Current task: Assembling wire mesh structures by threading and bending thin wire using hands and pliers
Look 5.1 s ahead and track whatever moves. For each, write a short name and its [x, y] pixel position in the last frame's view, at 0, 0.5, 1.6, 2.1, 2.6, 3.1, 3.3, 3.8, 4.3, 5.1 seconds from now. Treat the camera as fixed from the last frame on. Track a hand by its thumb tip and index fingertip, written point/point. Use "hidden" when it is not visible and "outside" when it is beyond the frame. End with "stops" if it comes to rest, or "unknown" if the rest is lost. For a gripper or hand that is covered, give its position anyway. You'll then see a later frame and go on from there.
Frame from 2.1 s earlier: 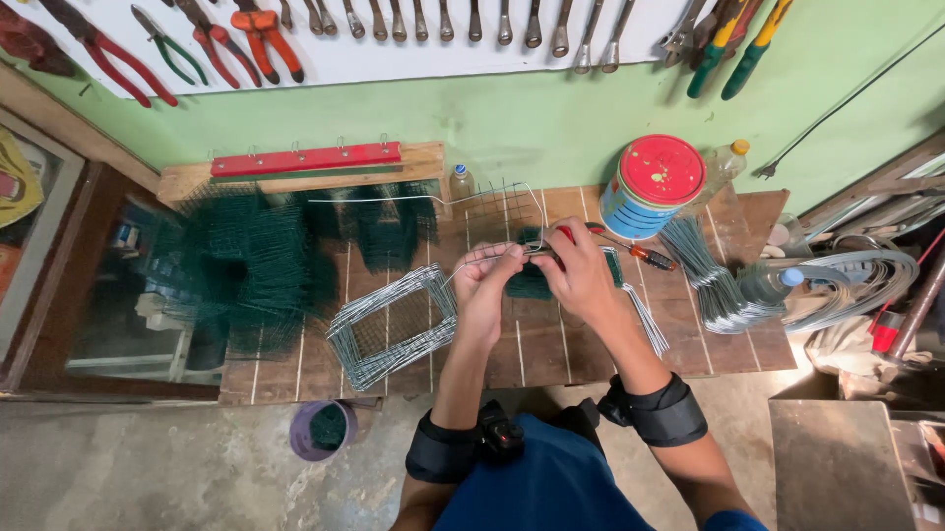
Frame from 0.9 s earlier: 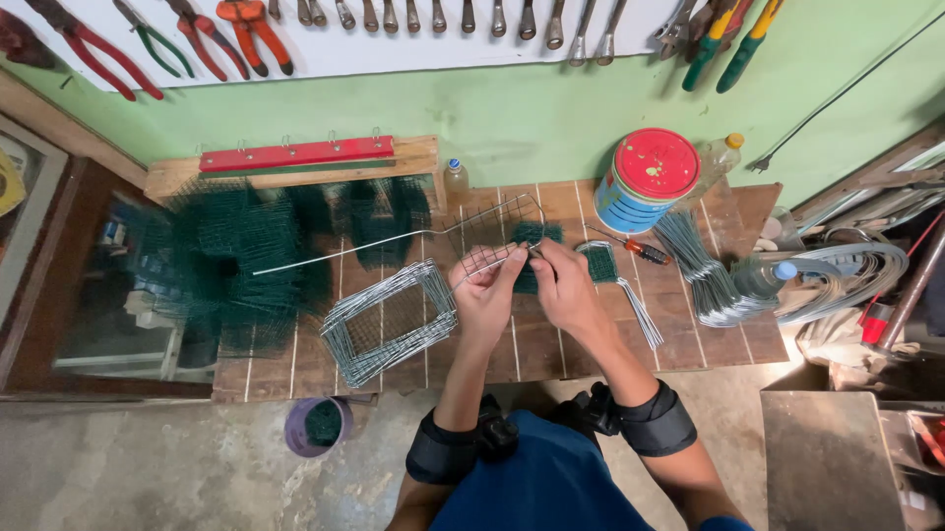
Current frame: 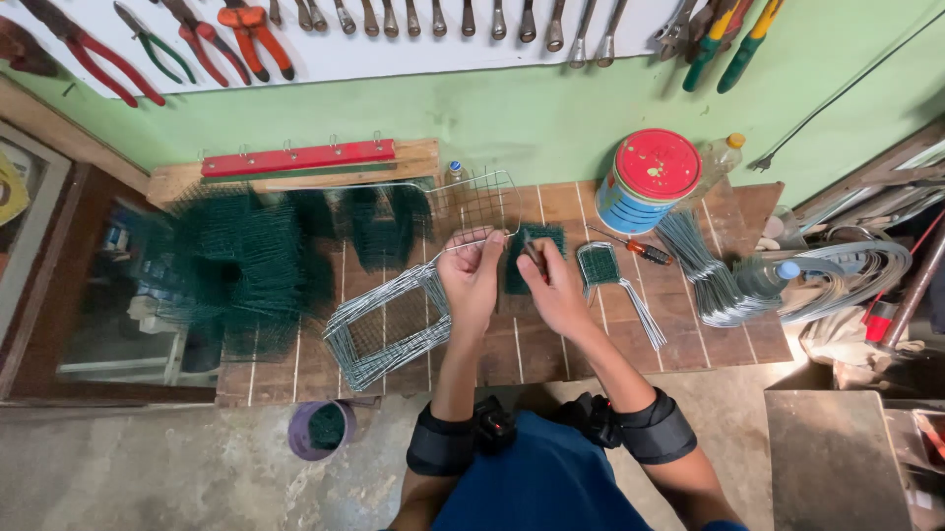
bent wire frame with mesh panel: [472, 211] [527, 241] [507, 209] [485, 207] [484, 207] [497, 210] [506, 217] [520, 240] [515, 198] [457, 231]
red-handled long-nose pliers: [534, 257] [615, 191] [583, 241] [566, 243] [559, 245] [573, 249] [580, 247] [562, 254] [569, 248] [524, 252]
left hand: [496, 236]/[490, 230] [522, 266]/[526, 245] [526, 238]/[528, 222] [513, 235]/[505, 212] [511, 234]/[501, 213] [527, 235]/[520, 217] [534, 238]/[529, 223] [527, 250]/[531, 243] [516, 246]/[445, 194] [496, 233]/[487, 225]
right hand: [522, 259]/[528, 260] [598, 197]/[582, 198] [569, 220]/[563, 239] [548, 225]/[536, 236] [531, 240]/[527, 227] [545, 235]/[541, 231] [555, 235]/[550, 240] [558, 236]/[553, 243] [559, 224]/[557, 232] [522, 249]/[516, 244]

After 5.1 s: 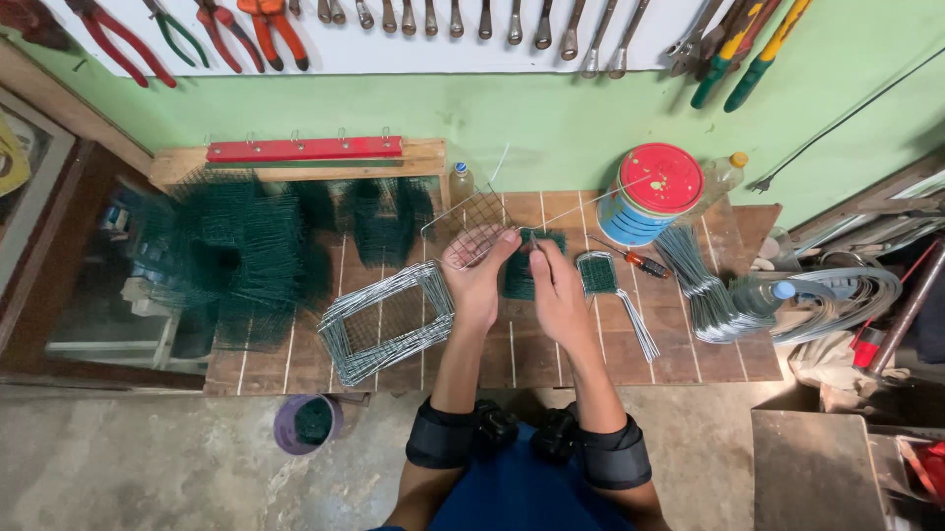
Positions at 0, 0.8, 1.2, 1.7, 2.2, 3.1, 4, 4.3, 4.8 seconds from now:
bent wire frame with mesh panel: [471, 232] [486, 246] [487, 247] [493, 246] [480, 227] [486, 232] [489, 231] [497, 228] [502, 231]
red-handled long-nose pliers: [536, 257] [529, 265] [530, 266] [537, 267] [558, 233] [560, 240] [562, 262] [580, 241] [581, 241]
left hand: [510, 237]/[501, 228] [516, 242]/[513, 235] [518, 244]/[514, 238] [521, 245]/[516, 235] [514, 246]/[507, 229] [522, 251]/[517, 237] [529, 247]/[521, 236] [526, 254]/[520, 232] [529, 258]/[526, 237]
right hand: [535, 254]/[528, 248] [536, 252]/[533, 273] [539, 253]/[533, 280] [540, 251]/[530, 269] [538, 256]/[542, 228] [542, 252]/[549, 229] [550, 262]/[554, 247] [557, 267]/[564, 236] [559, 271]/[568, 244]

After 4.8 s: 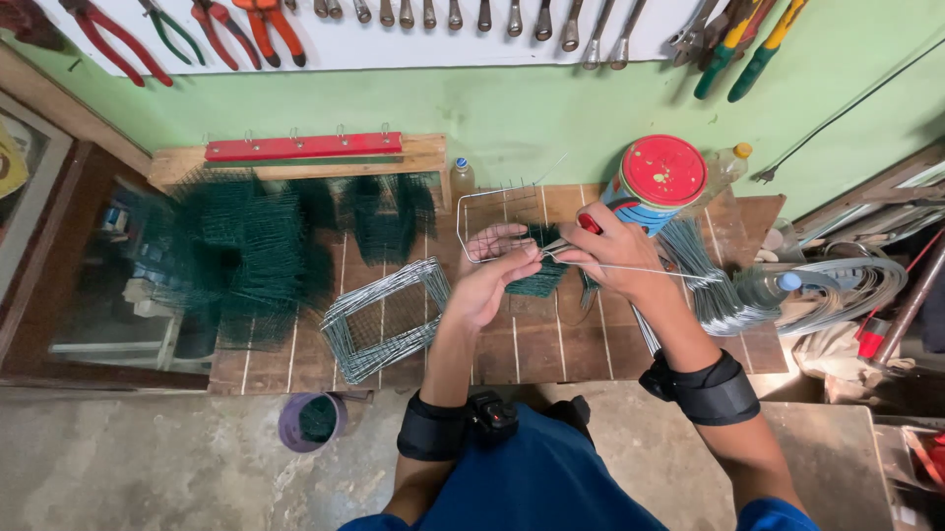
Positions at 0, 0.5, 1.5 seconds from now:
red-handled long-nose pliers: [579, 232] [587, 237] [565, 266]
right hand: [557, 262]/[565, 234] [567, 270]/[584, 251] [547, 270]/[556, 260]

